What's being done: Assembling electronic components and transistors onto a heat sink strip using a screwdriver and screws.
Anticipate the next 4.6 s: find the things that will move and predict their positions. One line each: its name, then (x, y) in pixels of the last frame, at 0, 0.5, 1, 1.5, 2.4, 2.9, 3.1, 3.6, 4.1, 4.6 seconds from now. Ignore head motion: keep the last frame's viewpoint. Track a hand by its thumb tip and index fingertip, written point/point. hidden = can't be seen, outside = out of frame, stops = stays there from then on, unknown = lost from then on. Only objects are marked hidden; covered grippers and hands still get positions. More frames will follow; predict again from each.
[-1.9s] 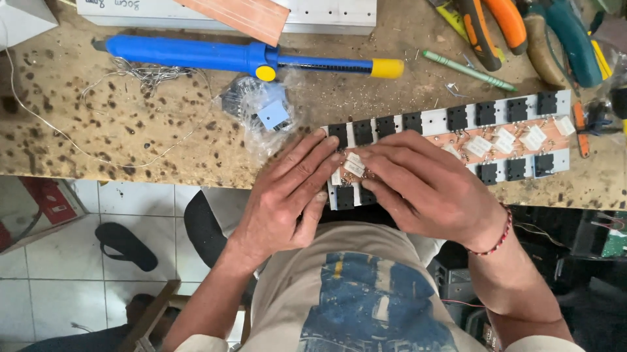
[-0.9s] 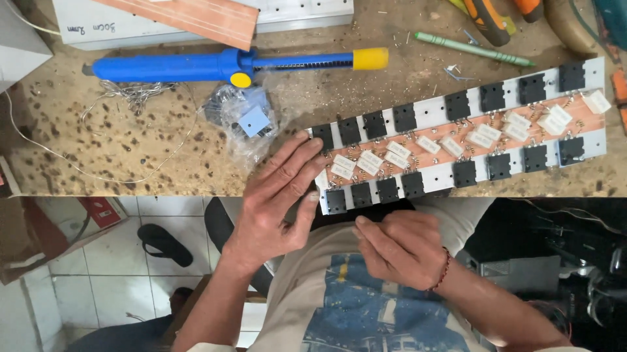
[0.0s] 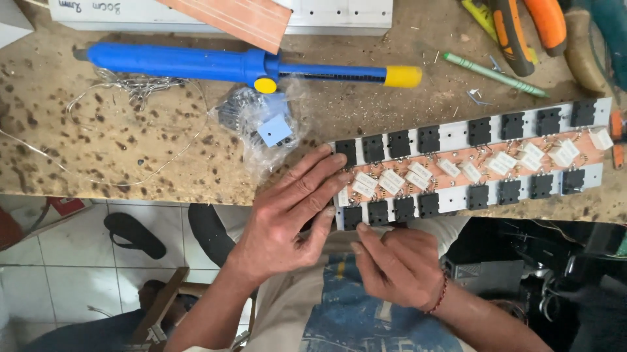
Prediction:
heat sink strip with transistor circuit board: (470, 164) (478, 160) (473, 162) (477, 169) (464, 167) (462, 168) (465, 168) (488, 171) (477, 171) (471, 168)
left hand: (332, 202)/(349, 175) (350, 210)/(348, 174) (338, 206)/(347, 173) (336, 203)/(348, 176) (350, 246)/(348, 175) (320, 232)/(338, 174) (337, 229)/(342, 172) (358, 229)/(358, 175) (354, 231)/(356, 179) (354, 233)/(354, 182)
right hand: (355, 251)/(360, 230) (350, 252)/(362, 228) (344, 237)/(362, 217) (344, 237)/(361, 217) (580, 203)/(618, 178) (579, 195)/(613, 179) (579, 196)/(611, 180) outside (606, 118)/(602, 93) (601, 112)/(591, 94)

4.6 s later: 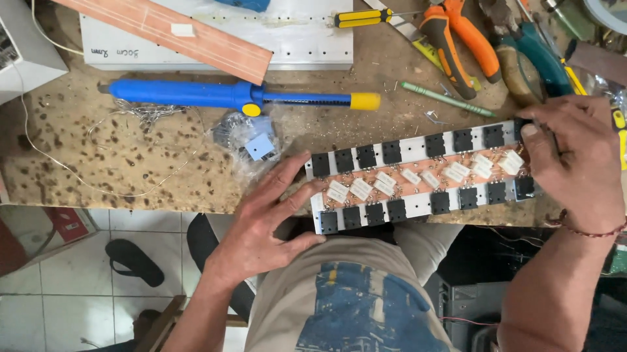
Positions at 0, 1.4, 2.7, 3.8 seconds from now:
heat sink strip with transistor circuit board: (425, 176) (416, 174) (377, 168) (378, 163)
left hand: (327, 235)/(317, 184) (327, 235)/(316, 182) (311, 216)/(305, 172) (315, 209)/(310, 171)
right hand: (534, 127)/(525, 113) (332, 259)/(329, 226) outside outside

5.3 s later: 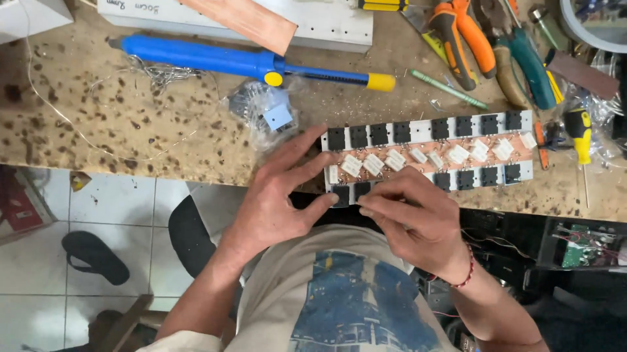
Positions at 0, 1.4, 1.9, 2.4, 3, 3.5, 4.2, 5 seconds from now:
heat sink strip with transistor circuit board: (429, 157) (420, 153) (418, 152) (421, 143) (421, 142) (439, 143) stops
left hand: (334, 193)/(339, 157) (334, 190)/(334, 154) (334, 189)/(336, 153) (337, 185)/(339, 150) (336, 184)/(339, 149) (335, 183)/(346, 147) (350, 211)/(336, 153) (347, 201)/(342, 152)
right hand: (369, 207)/(363, 201) (347, 205)/(342, 203) (336, 212)/(353, 202) (349, 197)/(343, 196) (338, 203)/(352, 197) (384, 203)/(383, 192) (349, 210)/(362, 187) (351, 203)/(364, 188)

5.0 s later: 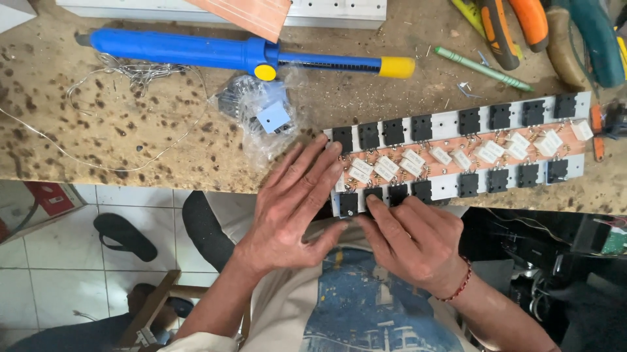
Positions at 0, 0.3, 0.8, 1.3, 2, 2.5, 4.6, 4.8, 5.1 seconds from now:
heat sink strip with transistor circuit board: (458, 154) (458, 153) (454, 156) (452, 153) (449, 149) (444, 154) (444, 162) (439, 165) (438, 166)
yellow and black rounded-grip screwdriver: outside outside outside outside outside outside hidden (444, 263) (432, 257)
left hand: (349, 219)/(341, 166) (344, 216)/(343, 168) (357, 224)/(344, 166) (324, 221)/(352, 210) (318, 218)/(348, 197) (306, 217)/(352, 201) (304, 211)/(336, 206) stops
right hand: (355, 217)/(369, 200) (355, 218)/(370, 200) (367, 220)/(357, 211) (376, 217)/(364, 211) (355, 226)/(351, 214) (347, 208)/(358, 222) unknown

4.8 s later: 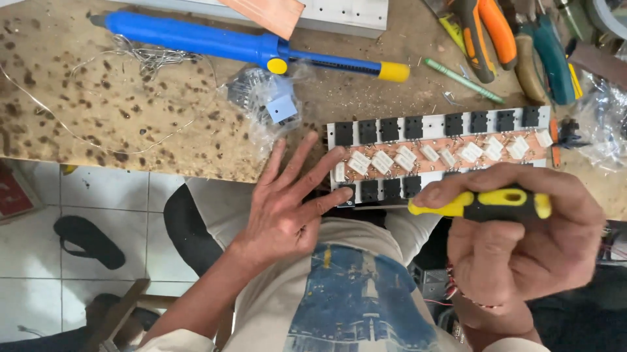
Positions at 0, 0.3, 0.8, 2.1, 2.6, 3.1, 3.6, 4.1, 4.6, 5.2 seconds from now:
heat sink strip with transistor circuit board: (439, 154) (439, 154) (441, 155) (430, 160) (430, 158) (431, 159) (427, 162) (421, 160) (402, 158) (399, 153)
yellow and black rounded-grip screwdriver: (470, 205) (464, 201) (433, 227) (405, 228) (405, 232) (421, 233) (389, 245) (414, 236) (424, 224) (433, 230)
left hand: (310, 202)/(352, 188) (310, 198)/(352, 189) (311, 201)/(355, 188) (312, 202)/(344, 189) (311, 203)/(343, 189) (312, 201)/(348, 188) (353, 210)/(341, 190) (351, 207)/(350, 197) (348, 203)/(347, 191) (348, 199)/(348, 188)
right hand: (504, 225)/(541, 175) (495, 220)/(530, 169) (425, 244)/(448, 196) (413, 266)/(418, 203) (416, 270)/(428, 174) (395, 274)/(429, 199) (366, 270)/(390, 240) (427, 322)/(393, 243) (448, 279)/(398, 222) (424, 244)/(433, 268)

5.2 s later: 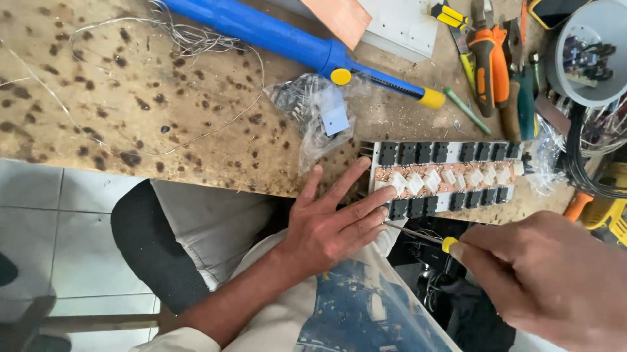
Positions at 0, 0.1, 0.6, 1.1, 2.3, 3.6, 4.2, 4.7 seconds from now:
heat sink strip with transistor circuit board: (447, 179) (449, 181) (448, 181) (454, 183) (451, 183) (451, 183) (452, 183) (457, 186)
yellow and black rounded-grip screwdriver: (453, 246) (452, 248) (443, 246) (444, 247) (442, 245) (435, 246) (440, 251) (440, 240)
left hand: (387, 217)/(392, 208) (387, 219)/(393, 210) (386, 218)/(389, 212) (388, 221)/(395, 209) (389, 221)/(389, 216) (387, 222)/(389, 215) (389, 218)/(382, 221) (391, 223)/(383, 221)
right hand: (457, 261)/(460, 282) (452, 260)/(454, 264) (429, 327)/(442, 252) (439, 282)/(437, 220) (456, 264)/(453, 244) (477, 270)/(487, 277) (454, 281)/(442, 251) (437, 260)/(447, 254)

